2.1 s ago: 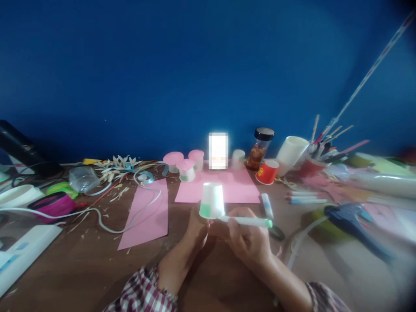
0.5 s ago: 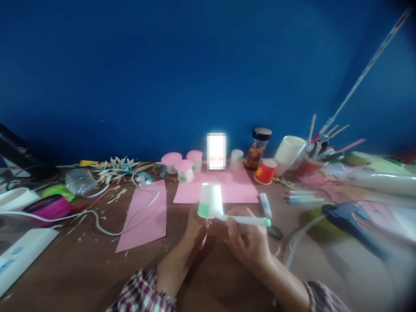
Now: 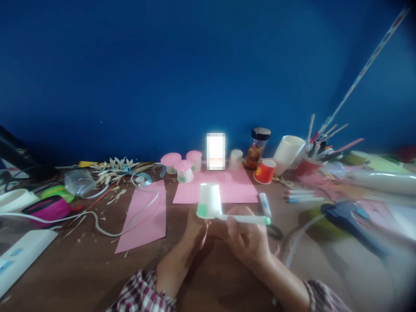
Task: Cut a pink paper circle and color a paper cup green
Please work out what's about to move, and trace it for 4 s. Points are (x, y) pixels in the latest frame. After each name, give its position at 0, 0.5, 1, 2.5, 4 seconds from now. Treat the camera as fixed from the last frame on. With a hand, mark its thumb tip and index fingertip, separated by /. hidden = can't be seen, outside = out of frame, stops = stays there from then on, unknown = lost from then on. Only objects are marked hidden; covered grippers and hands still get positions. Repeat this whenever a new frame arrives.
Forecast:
white paper cup with green coloring: (209, 201) (209, 202) (208, 201) (207, 201) (202, 196)
left hand: (219, 208)/(215, 213) (219, 206)/(215, 210) (220, 206)/(215, 207) (224, 213)/(216, 208) (210, 200)/(205, 199)

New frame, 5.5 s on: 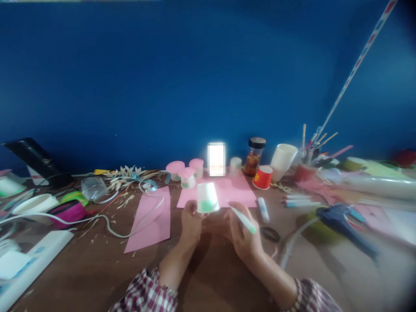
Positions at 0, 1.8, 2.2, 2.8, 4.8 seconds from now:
white marker with green end: (242, 218) (236, 212) (238, 206) (244, 213) (272, 200)
right hand: (232, 214)/(229, 206) (237, 217)/(233, 194) (235, 211)/(233, 191) (245, 218)/(240, 196) (267, 202)/(271, 196)

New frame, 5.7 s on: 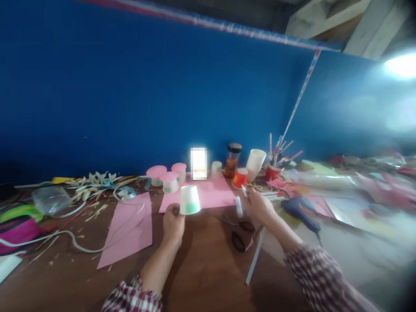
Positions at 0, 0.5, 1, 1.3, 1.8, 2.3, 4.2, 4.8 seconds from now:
white paper cup with green coloring: (190, 200) (189, 199) (189, 198) (189, 197) (195, 200) (198, 200) (182, 197) (179, 198)
white marker with green end: (246, 192) (215, 229) (209, 222) (213, 210) (217, 215) (217, 216) (215, 234) (216, 236)
right hand: (243, 195)/(244, 193) (217, 232)/(216, 230) (208, 224)/(208, 226) (206, 213)/(207, 212) (210, 214)/(209, 215) (211, 213)/(212, 220) (212, 233)/(211, 228) (217, 230)/(220, 228)

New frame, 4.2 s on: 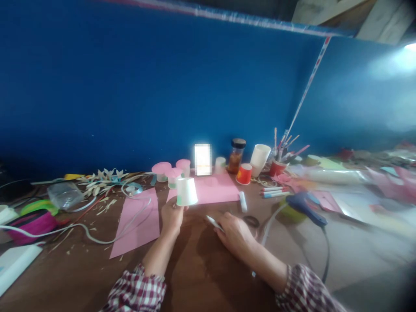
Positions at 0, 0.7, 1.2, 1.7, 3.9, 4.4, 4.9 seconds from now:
white paper cup with green coloring: (187, 192) (184, 193) (187, 193) (192, 195) (200, 205) stops
pink paper circle: hidden hidden hidden (216, 177) (204, 192) (205, 191) (209, 196)
left hand: (185, 199)/(186, 203) (186, 200)/(187, 208) (186, 205)/(189, 207) (189, 203)/(191, 203) (194, 209)/(197, 210) (195, 210)/(198, 209) (195, 209)/(195, 202)
right hand: (217, 227)/(216, 222) (221, 224)/(224, 222) (220, 185)/(221, 184) (211, 184)/(212, 179) (208, 197)/(208, 194) (210, 198)/(206, 188) (208, 202)/(204, 188)

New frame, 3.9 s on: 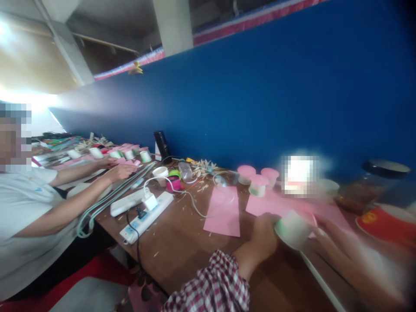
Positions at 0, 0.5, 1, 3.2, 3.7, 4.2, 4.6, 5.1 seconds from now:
white paper cup with green coloring: (293, 230) (293, 231) (289, 231) (290, 217) (295, 220) (290, 218) (283, 212) (281, 210)
pink paper circle: (308, 218) (309, 218) (316, 227) hidden hidden hidden (331, 211) (331, 229)
left hand: (284, 230)/(287, 232) (286, 232)/(291, 233) (285, 231)/(285, 222) (263, 204)/(289, 210) (269, 206)/(293, 215) (269, 205)/(288, 214) (269, 203)/(284, 209) (268, 202)/(283, 207)
right hand: (318, 229)/(313, 223) (319, 230)/(310, 213) (314, 234)/(308, 213) unknown

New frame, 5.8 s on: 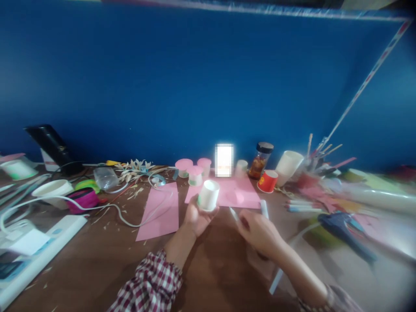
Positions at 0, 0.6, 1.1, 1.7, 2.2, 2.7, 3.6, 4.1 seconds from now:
white paper cup with green coloring: (208, 196) (208, 200) (207, 198) (206, 194) (208, 196) (215, 195) (222, 218) (212, 231)
white marker with green end: (240, 223) (231, 209) (239, 208) (242, 230) (239, 239) stops
left hand: (201, 193)/(209, 191) (200, 192)/(208, 194) (196, 191)/(208, 191) (196, 191)/(206, 190) (193, 190)/(210, 192) (214, 200)/(218, 192) (204, 227)/(202, 216) (210, 240)/(206, 214)
right hand: (240, 220)/(243, 226) (231, 212)/(229, 210) (238, 210)/(238, 209) (236, 227)/(238, 226) (263, 215)/(266, 211) (260, 208)/(264, 200) (225, 225)/(229, 207) (243, 214)/(245, 200)

